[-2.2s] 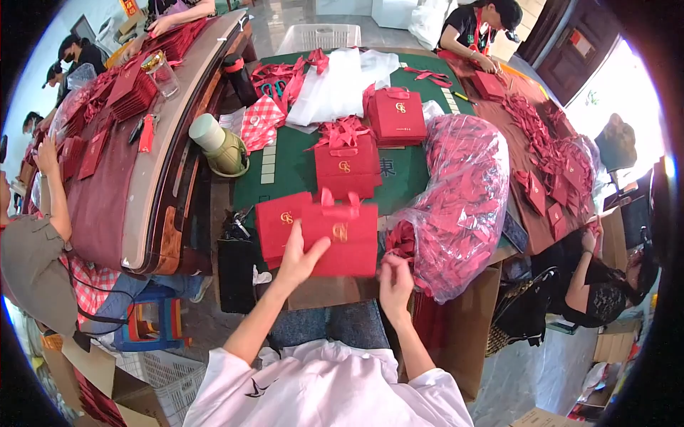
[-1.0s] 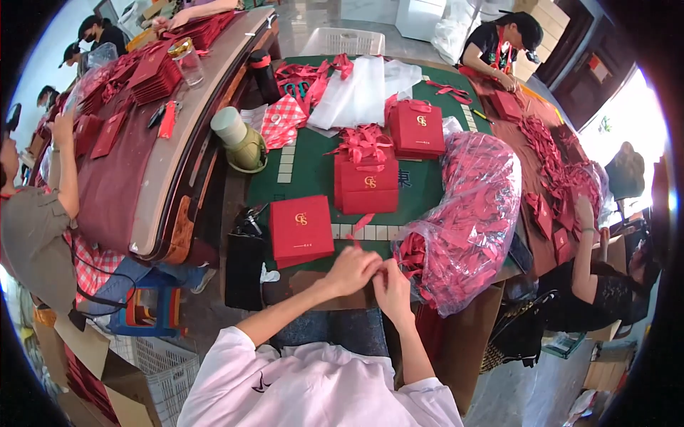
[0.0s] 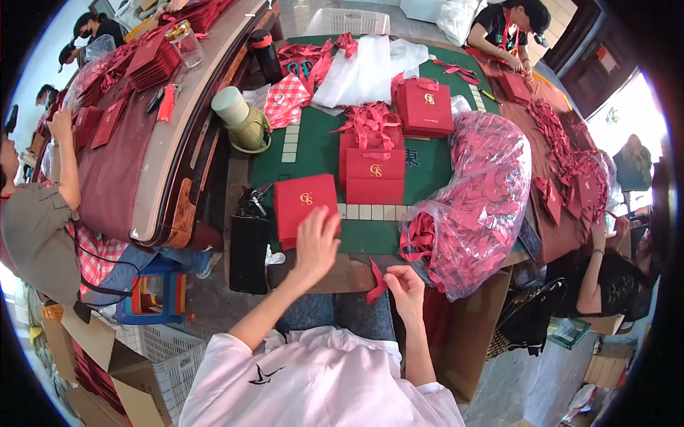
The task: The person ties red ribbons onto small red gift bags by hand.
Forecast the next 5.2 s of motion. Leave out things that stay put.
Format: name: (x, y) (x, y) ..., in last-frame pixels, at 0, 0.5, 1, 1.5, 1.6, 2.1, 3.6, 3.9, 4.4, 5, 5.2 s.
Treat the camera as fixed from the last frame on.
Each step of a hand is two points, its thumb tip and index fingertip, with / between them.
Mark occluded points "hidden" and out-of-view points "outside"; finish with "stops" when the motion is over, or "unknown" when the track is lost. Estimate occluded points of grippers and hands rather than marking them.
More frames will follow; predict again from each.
red gift bag with gold logo: (306, 205) (333, 244) (352, 271) (357, 276) (357, 276) (357, 278) (352, 279) (359, 281) (368, 272) stops
red ribbon: (378, 284) (403, 298) (388, 289) (374, 264) (374, 264) (371, 264) (376, 278) (376, 271) (393, 279) (389, 257) (388, 259)
left hand: (337, 241)/(339, 218) (345, 276)/(360, 263) (361, 296)/(369, 278) (362, 268)/(365, 247) (362, 269)/(366, 249) (363, 267)/(371, 256) (371, 281)/(370, 274) (369, 274)/(362, 267) (373, 250)/(369, 238) (380, 291)/(378, 283) (377, 286)/(372, 271)
right hand: (388, 276)/(388, 270) (416, 306)/(411, 302) (386, 278)/(387, 279) (373, 263)/(376, 263) (373, 262)/(375, 263) (375, 265)/(379, 264) (378, 257)/(376, 260) (395, 252)/(390, 252) (389, 279)/(389, 279) (389, 258)/(388, 257) (389, 258)/(385, 258)

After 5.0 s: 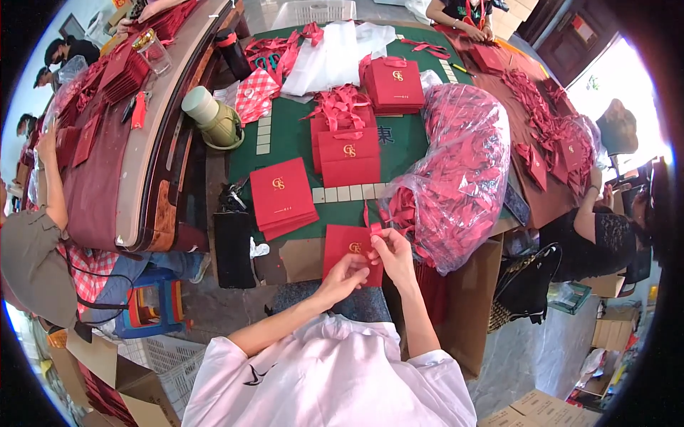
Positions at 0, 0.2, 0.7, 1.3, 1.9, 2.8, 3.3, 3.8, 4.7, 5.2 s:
red ribbon: (374, 237) (373, 238) (357, 241) (380, 251) (354, 243) (355, 242) (371, 270) (362, 268) (357, 223) (356, 224)
left hand: (369, 271)/(366, 264) (365, 267)/(358, 252) (358, 262)/(367, 260) (344, 257)/(342, 241) (336, 248)/(338, 236) (344, 249)/(342, 242) (349, 257)/(350, 251) (339, 247)/(338, 241) (353, 222)/(349, 218) (353, 225)/(353, 218)
right hand: (374, 237)/(372, 237) (373, 237)/(370, 237) (373, 262)/(378, 246) (393, 257)/(392, 253) (350, 247)/(353, 246) (353, 246)/(356, 245) (356, 244)/(355, 241) (368, 208)/(368, 208) (362, 223)/(363, 219) (363, 221)/(362, 222)

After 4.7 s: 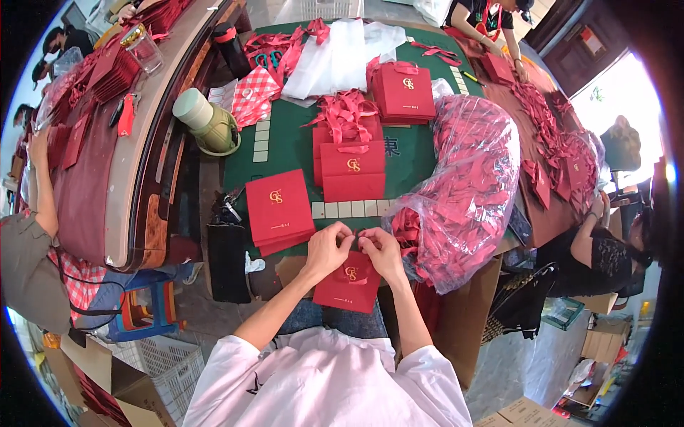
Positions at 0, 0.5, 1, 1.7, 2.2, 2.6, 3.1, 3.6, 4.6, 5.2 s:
red gift bag with gold logo: (348, 281) (347, 281) (349, 285) (333, 264) (345, 273) (347, 276) (351, 274) (352, 274) (344, 272) (340, 272)
red ribbon: (356, 240) (356, 244) (374, 240) (357, 234) (342, 229) stops
red ribbon: hidden hidden hidden hidden hidden (387, 247) (397, 262) (398, 260) (393, 257) (369, 268)
left hand: (352, 238)/(348, 234) (352, 243)/(353, 236) (340, 292)/(339, 268) (347, 301)/(332, 258) (365, 283)/(357, 255) (347, 266)/(351, 242) (352, 265)/(358, 250) (351, 267)/(359, 253) (348, 261)/(344, 250) (355, 266)/(357, 264)
right hand: (361, 239)/(362, 235) (363, 237)/(361, 238) (388, 219)/(385, 223) (350, 249)/(337, 239) (375, 234)/(377, 228) (382, 249)/(384, 243) (368, 265)/(372, 263) (366, 263)/(371, 263) (359, 258)/(362, 252) (361, 257)/(360, 256)

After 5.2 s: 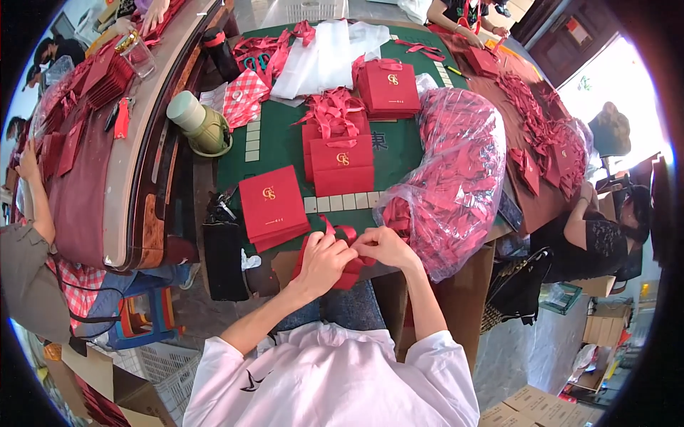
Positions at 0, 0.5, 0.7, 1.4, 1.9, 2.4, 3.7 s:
red gift bag with gold logo: (336, 265) (340, 264) (340, 260) (345, 261) (345, 261) (345, 265) (351, 259)
left hand: (350, 257)/(352, 256) (350, 255)/(344, 252) (346, 242)/(341, 239) (340, 289)/(340, 290) (330, 280)/(328, 268) (324, 255)/(323, 239) (322, 253)/(324, 250)
right hand: (356, 249)/(355, 248) (373, 228)/(375, 226) (374, 259)/(377, 255) (371, 243)/(374, 236) (326, 291)/(325, 272) (340, 254)/(341, 248) (333, 256)/(336, 253)

